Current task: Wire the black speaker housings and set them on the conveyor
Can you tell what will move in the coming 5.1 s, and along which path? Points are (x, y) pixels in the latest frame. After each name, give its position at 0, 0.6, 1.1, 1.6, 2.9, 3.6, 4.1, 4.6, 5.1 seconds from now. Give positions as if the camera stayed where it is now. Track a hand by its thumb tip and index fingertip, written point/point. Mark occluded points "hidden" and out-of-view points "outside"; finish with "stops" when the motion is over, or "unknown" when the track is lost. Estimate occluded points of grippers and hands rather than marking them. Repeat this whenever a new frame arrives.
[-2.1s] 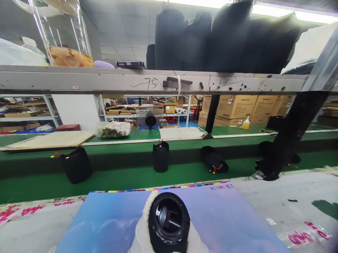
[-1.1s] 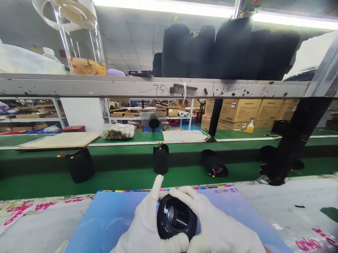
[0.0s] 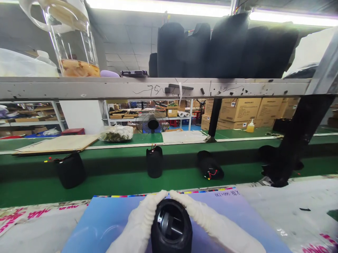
black speaker housing with wires: (172, 228) (171, 227) (172, 228) (169, 218) (172, 217) (172, 218) (173, 219) (170, 220) (173, 217)
left hand: (155, 198)/(163, 191) (165, 221)/(164, 190) (163, 213)/(161, 188) (158, 207)/(159, 194) (171, 237)/(171, 223) (171, 219)/(177, 225) (177, 244)/(176, 229) (170, 237)/(157, 208) (176, 233)/(173, 216)
right hand: (184, 210)/(170, 194) (177, 238)/(172, 198) (181, 214)/(167, 196) (184, 209)/(180, 183) (183, 233)/(181, 218) (185, 227)/(180, 195) (185, 245)/(175, 212) (187, 240)/(175, 212) (190, 230)/(189, 199)

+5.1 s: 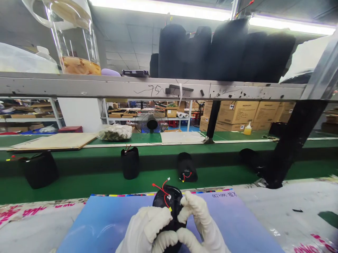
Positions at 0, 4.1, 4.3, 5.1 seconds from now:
black speaker housing with wires: (170, 216) hidden (161, 232) (164, 234)

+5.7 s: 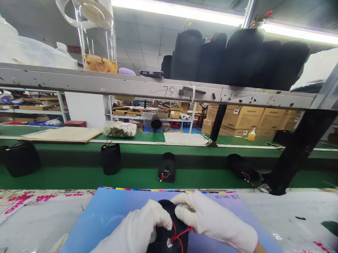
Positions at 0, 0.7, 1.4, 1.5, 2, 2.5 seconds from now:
black speaker housing with wires: (168, 229) (170, 229) (172, 227) (170, 229) (170, 229) (150, 204)
left hand: (171, 226)/(166, 235) (159, 205)/(159, 205) unknown
right hand: (185, 214)/(180, 223) (194, 242)/(178, 209) outside/(197, 252) outside outside (200, 235)/(192, 221)

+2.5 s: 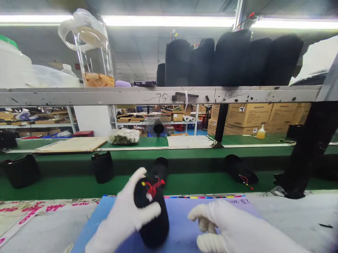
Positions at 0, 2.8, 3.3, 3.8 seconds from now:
black speaker housing with wires: (152, 211) (112, 170) stops
black speaker housing with wires: (160, 169) hidden (167, 229) (168, 234)

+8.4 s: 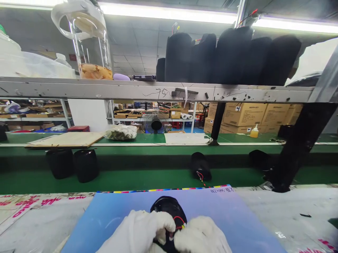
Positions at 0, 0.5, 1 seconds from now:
left hand: (171, 239)/(166, 237) (159, 233)/(167, 239) (165, 239)/(163, 246)

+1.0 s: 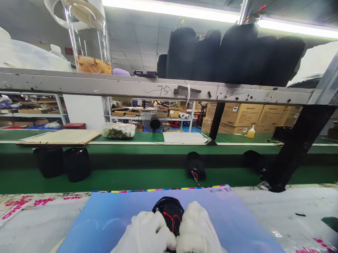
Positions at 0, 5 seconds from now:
left hand: (165, 241)/(164, 249) (136, 195)/(134, 187)
right hand: (178, 245)/(174, 247) (182, 220)/(171, 202)

